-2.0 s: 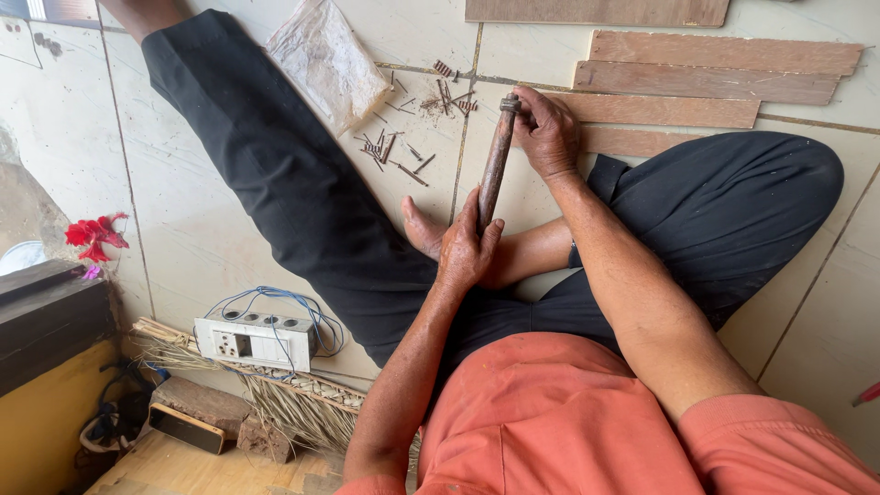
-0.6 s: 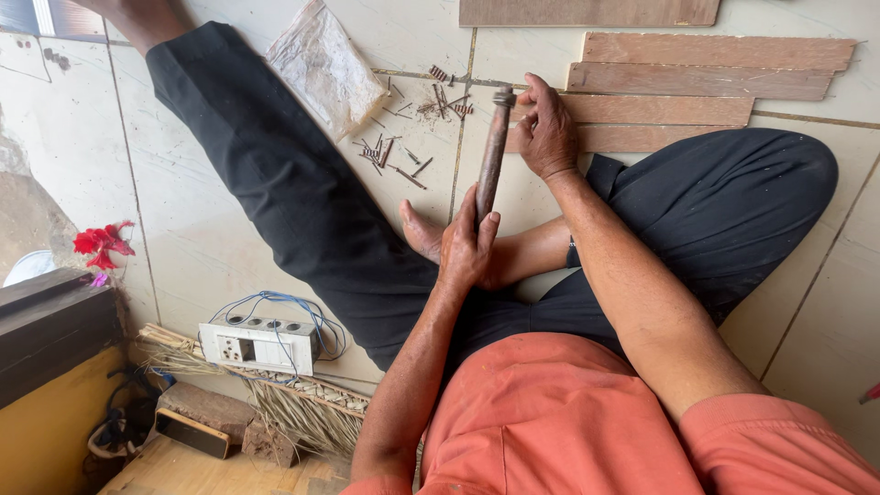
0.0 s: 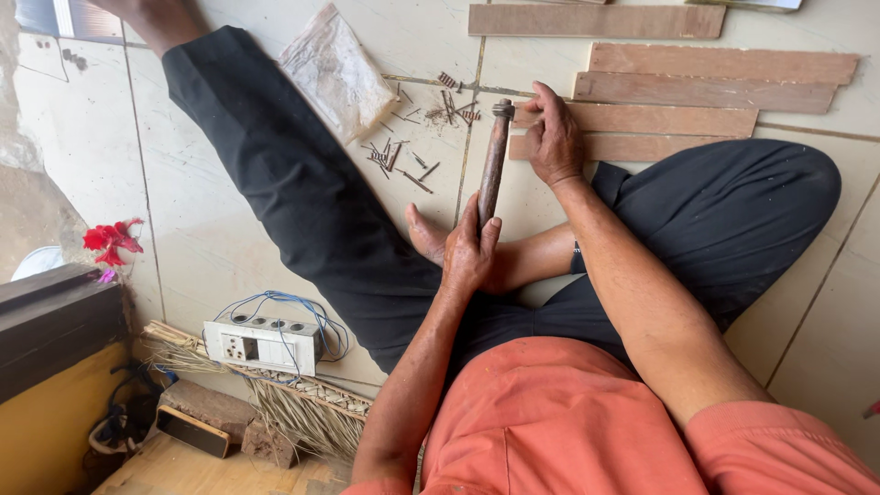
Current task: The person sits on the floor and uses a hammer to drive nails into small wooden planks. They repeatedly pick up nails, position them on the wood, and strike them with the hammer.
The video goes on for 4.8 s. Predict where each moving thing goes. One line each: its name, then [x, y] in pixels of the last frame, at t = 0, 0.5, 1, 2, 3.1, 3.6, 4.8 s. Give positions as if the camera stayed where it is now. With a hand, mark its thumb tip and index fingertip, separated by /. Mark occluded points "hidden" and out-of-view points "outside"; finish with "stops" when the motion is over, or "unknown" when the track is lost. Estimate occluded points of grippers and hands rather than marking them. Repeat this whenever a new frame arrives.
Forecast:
hammer with wooden handle: [494, 165] [415, 204] [398, 200] [405, 198] [413, 197] [415, 196] [426, 193]
small wooden plank: [616, 147] [611, 147] [593, 162] stops
left hand: [496, 223]/[476, 193] [441, 255]/[424, 230] [428, 247]/[413, 224] [438, 244]/[416, 218] [446, 242]/[417, 219] [448, 241]/[419, 217] [454, 242]/[424, 218]
right hand: [541, 123]/[539, 85] [549, 155]/[543, 124] [525, 168]/[522, 142] [457, 156]/[458, 153] [474, 175]/[475, 169] [455, 161]/[460, 157] [517, 139]/[514, 131]

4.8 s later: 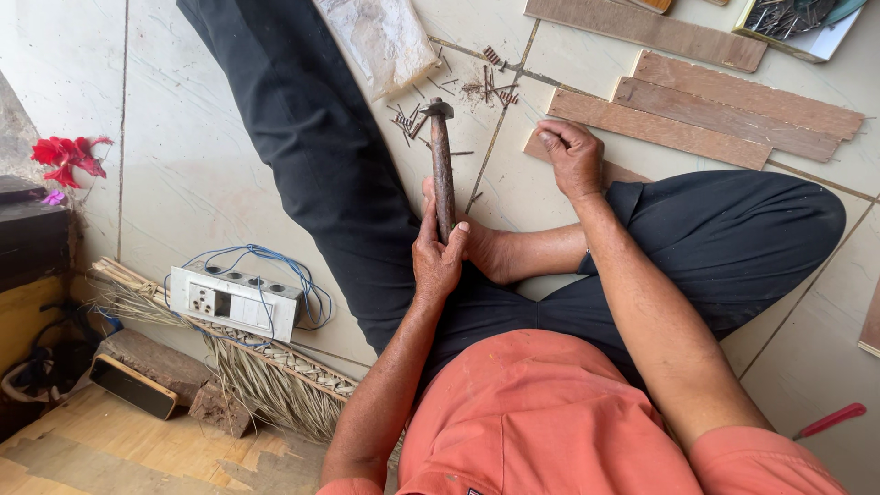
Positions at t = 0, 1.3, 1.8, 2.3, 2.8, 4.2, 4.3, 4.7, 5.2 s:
hammer with wooden handle: [443, 170] [451, 172] [506, 172] [513, 172] [500, 173] [506, 169] [512, 174] [481, 198] [478, 190]
left hand: [463, 225]/[434, 195] [471, 227]/[442, 196] [500, 235]/[482, 198] [501, 235]/[484, 198] [493, 233]/[477, 195] [489, 228]/[477, 193] [492, 232]/[480, 196] [477, 251]/[463, 219] [482, 241]/[468, 214]
right hand: [541, 135]/[540, 126] [537, 133]/[541, 130] [531, 139]/[541, 115] [529, 140]/[539, 115] [535, 148]/[545, 109] [550, 144]/[553, 110] [549, 142]/[553, 111] [539, 135]/[542, 114] [466, 80]/[464, 66]

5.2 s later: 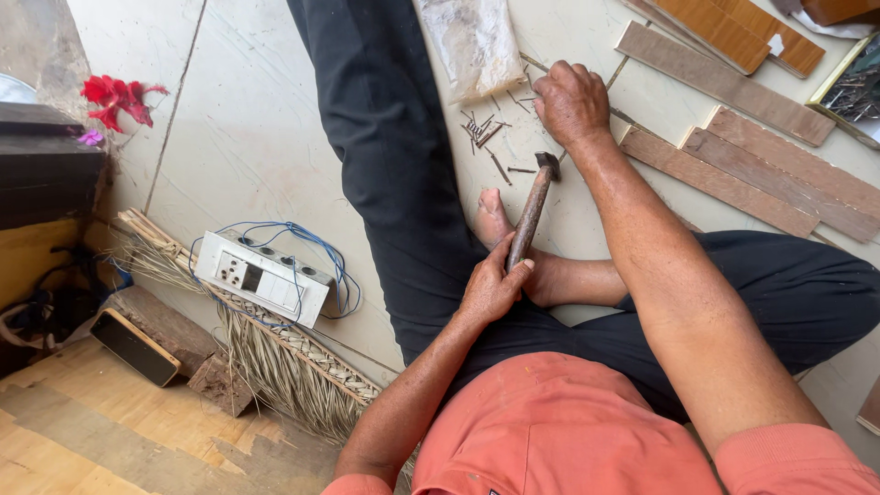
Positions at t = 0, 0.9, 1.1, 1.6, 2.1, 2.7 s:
small metal nail: hidden [596, 208] [601, 208] [610, 184] [591, 176] [593, 179]
right hand: [536, 103]/[538, 88] [600, 205]/[597, 199] [602, 214]/[603, 201] [607, 185]/[607, 182] [592, 178]/[595, 177] [595, 181]/[598, 180]

